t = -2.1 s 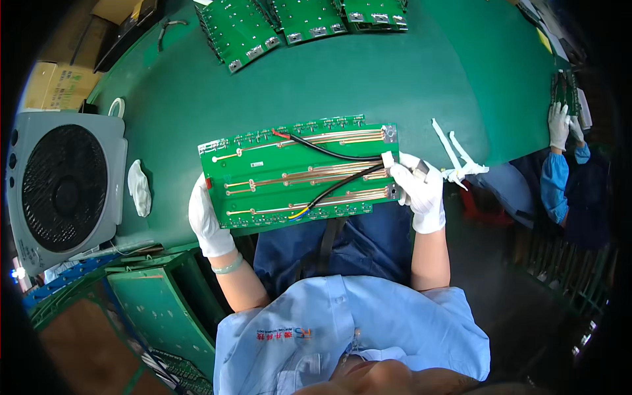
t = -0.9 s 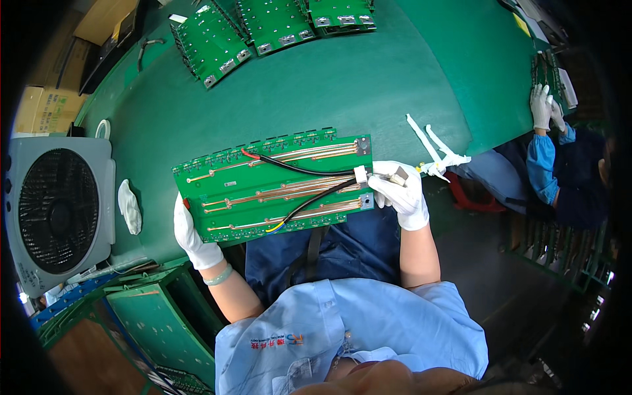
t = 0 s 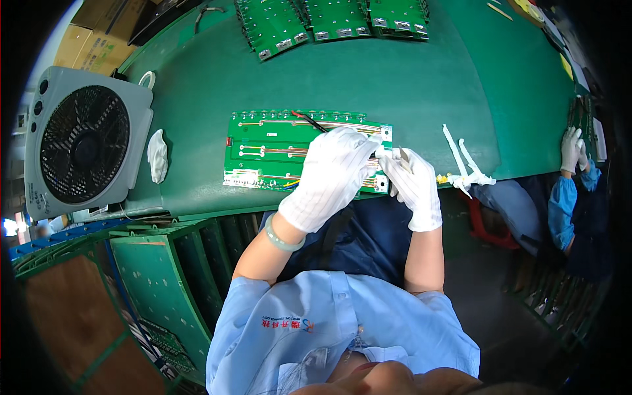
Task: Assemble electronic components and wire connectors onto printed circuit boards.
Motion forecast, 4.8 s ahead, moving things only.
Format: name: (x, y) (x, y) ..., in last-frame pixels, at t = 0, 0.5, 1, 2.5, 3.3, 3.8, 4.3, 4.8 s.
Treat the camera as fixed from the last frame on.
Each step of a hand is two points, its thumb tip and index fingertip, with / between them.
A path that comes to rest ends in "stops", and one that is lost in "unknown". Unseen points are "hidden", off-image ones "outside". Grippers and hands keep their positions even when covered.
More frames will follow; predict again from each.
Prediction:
green circuit board with wires: (298, 151) (311, 157) (309, 156) (317, 154) (326, 171) (327, 174) (529, 140) (536, 145)
small metal blade with taped handle: (398, 154) (403, 155) (407, 155) (407, 206) (409, 236) (395, 242) (504, 221) (454, 191)
left hand: (374, 163)/(378, 141) (216, 145)/(212, 146) (215, 146)/(218, 145) (236, 158)/(246, 148) (232, 169)/(251, 153) (238, 155)/(255, 149) (224, 163)/(245, 147) (238, 157)/(255, 142)
right hand: (385, 158)/(387, 163) (387, 160)/(387, 165) (388, 157)/(391, 162) (404, 169)/(407, 165) (421, 208)/(419, 191) (412, 201)/(412, 195) (538, 213)/(537, 207) (530, 216)/(528, 205)

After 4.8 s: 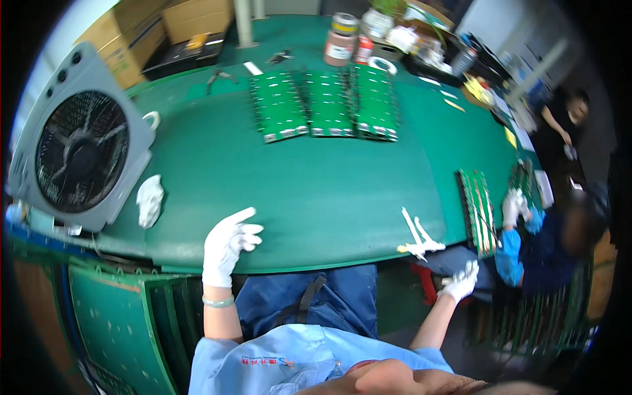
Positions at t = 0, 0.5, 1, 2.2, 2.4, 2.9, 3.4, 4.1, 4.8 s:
green circuit board with wires: (278, 106) (279, 102) (250, 98) (297, 214) (303, 222) (286, 218) (281, 221) (286, 219) (287, 221)
small metal blade with taped handle: (411, 258) (347, 231) (339, 227) hidden hidden hidden (295, 217) (286, 233) (288, 223)
left hand: (236, 223)/(248, 213) (287, 150)/(279, 124) (228, 133)/(231, 111) (247, 199)/(247, 177) (247, 222)/(249, 209) (244, 218)/(251, 210) (247, 218)/(254, 213) (247, 223)/(251, 219) (244, 222)/(251, 218)
right hand: (478, 267)/(475, 260) (352, 234)/(349, 220) (342, 231)/(345, 216) (371, 218)/(396, 190) (384, 201)/(400, 178) (331, 219)/(328, 203) (303, 217)/(298, 207) (296, 232)/(289, 225) (298, 225)/(294, 213)

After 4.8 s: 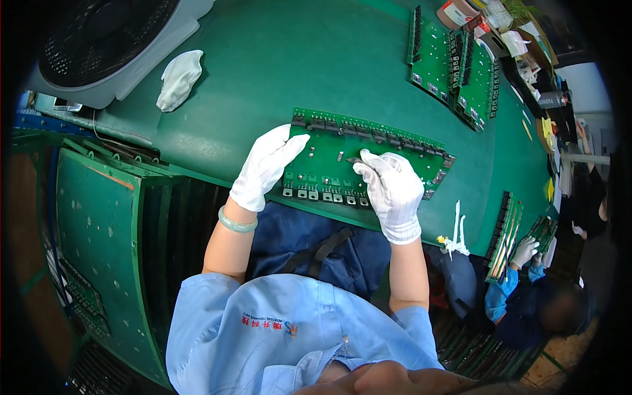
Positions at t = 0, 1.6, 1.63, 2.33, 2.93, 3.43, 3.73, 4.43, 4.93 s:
green circuit board with wires: (363, 161) (341, 176) (342, 176) (364, 187) (379, 187) (392, 182) (390, 182) (388, 180) (388, 187)
small metal blade with taped handle: (355, 161) (451, 269) (452, 269) (387, 259) (289, 238) (297, 227) (317, 237) (343, 234) (367, 235)
left hand: (304, 139)/(311, 136) (255, 150)/(253, 142) (255, 149)/(254, 143) (283, 162)/(295, 159) (312, 166)/(334, 163) (325, 162)/(340, 158) (327, 163)/(341, 153) (320, 164)/(332, 158) (309, 176)/(334, 161)
right hand: (364, 167)/(369, 153) (449, 258)/(455, 254) (450, 258)/(456, 254) (412, 251)/(413, 242) (301, 236)/(295, 202) (310, 227)/(308, 192) (327, 237)/(323, 200) (355, 233)/(352, 196) (376, 237)/(375, 205)

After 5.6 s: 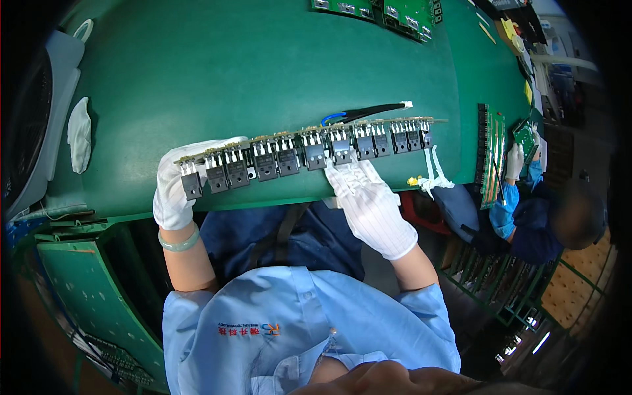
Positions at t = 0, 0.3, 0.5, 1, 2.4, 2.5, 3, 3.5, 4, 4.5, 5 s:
green circuit board with wires: (311, 152) (307, 150) (310, 152) (302, 139) (308, 148) (307, 147) (313, 147) (319, 146) (317, 145) (318, 146) (320, 161)
small metal blade with taped handle: (332, 202) (353, 204) (354, 193) (403, 195) (253, 191) (251, 189) (252, 227) (253, 226) (297, 216) (343, 205) (332, 204)
left hand: (199, 176)/(228, 145) (194, 176)/(223, 144) (193, 176)/(226, 148) (192, 160)/(191, 164) (248, 162)/(263, 142) (248, 161)/(263, 141) (248, 167)/(256, 142) (231, 168)/(239, 159) (211, 169)/(230, 163) (217, 176)/(221, 169) (237, 190)/(244, 183)
right hand: (349, 198)/(335, 162) (361, 196)/(348, 162) (370, 192)/(359, 163) (390, 186)/(409, 162) (270, 193)/(264, 182) (268, 192)/(262, 182) (270, 221)/(258, 208) (269, 227)/(267, 221) (354, 198)/(365, 201) (334, 211)/(346, 195) (322, 199)/(327, 187)

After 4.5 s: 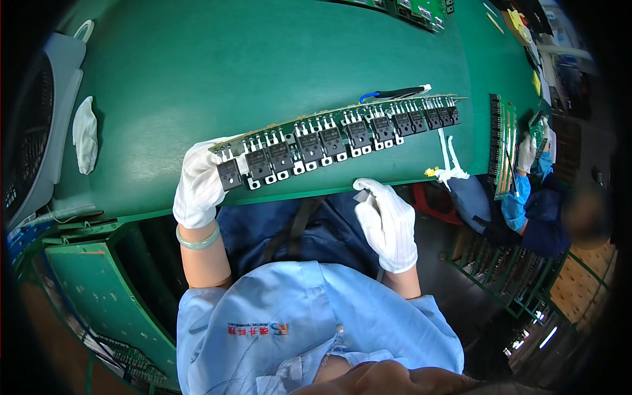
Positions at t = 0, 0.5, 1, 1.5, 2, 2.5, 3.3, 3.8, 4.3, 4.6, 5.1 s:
green circuit board with wires: (338, 137) (343, 152) (343, 157) (345, 162) (346, 154) (344, 154) (339, 150) (338, 149) (338, 150) (332, 150) (334, 169)
small metal blade with taped handle: (362, 197) (352, 196) (350, 201) (355, 201) (379, 182) (381, 181) (381, 178) (385, 176) (382, 179) (379, 179) (421, 175)
left hand: (233, 169)/(238, 162) (257, 183)/(265, 176) (251, 207)/(263, 171) (251, 214)/(263, 167) (237, 200)/(246, 166) (237, 200)/(254, 166) (232, 195)/(239, 166) (228, 192)/(237, 168) (229, 196)/(237, 168) (241, 196)/(237, 167) (226, 205)/(242, 166)
right hand: (354, 203)/(365, 187) (342, 191)/(347, 178) (335, 198)/(343, 191) (344, 195)/(349, 187) (369, 175)/(377, 169) (371, 175)/(378, 168) (368, 176)/(375, 169) (378, 171)/(385, 163) (374, 173)/(380, 166) (373, 174)/(379, 166) (412, 181)/(412, 177)

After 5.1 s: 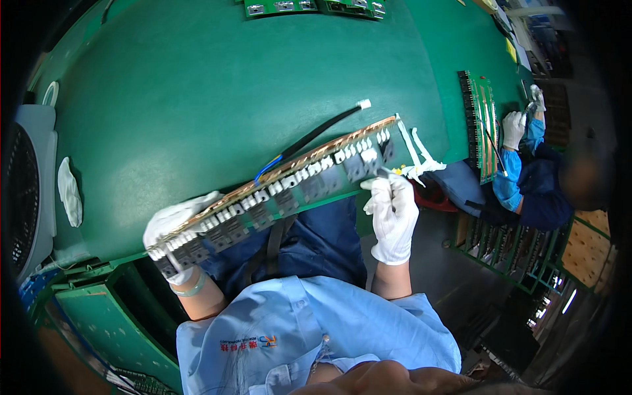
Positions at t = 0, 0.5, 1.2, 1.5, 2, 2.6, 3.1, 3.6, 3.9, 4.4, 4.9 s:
green circuit board with wires: (281, 193) (256, 184) (202, 143) (253, 143) (265, 189) (263, 158) (258, 155) (263, 159) (260, 164) (267, 156) (260, 171)
small metal blade with taped handle: (387, 178) (284, 226) hidden hidden hidden hidden (237, 253) (254, 247) (278, 251) (297, 245) (314, 251)
left hand: (184, 245)/(194, 206) (155, 224)/(162, 203) (161, 201)/(158, 179) (274, 246)/(257, 212) (169, 192)/(137, 153) (183, 188)/(190, 165) (186, 186)/(193, 164) (188, 191)/(195, 166) (181, 192)/(190, 175) (176, 188)/(181, 174) (153, 206)/(162, 187)
right hand: (377, 185)/(377, 181) (300, 222)/(285, 208) (293, 226)/(289, 202) (291, 228)/(295, 198) (388, 166)/(367, 121) (268, 239)/(259, 207) (251, 233)/(219, 204) (267, 225)/(242, 199) (283, 226)/(256, 197) (297, 216)/(277, 188) (314, 223)/(295, 196)

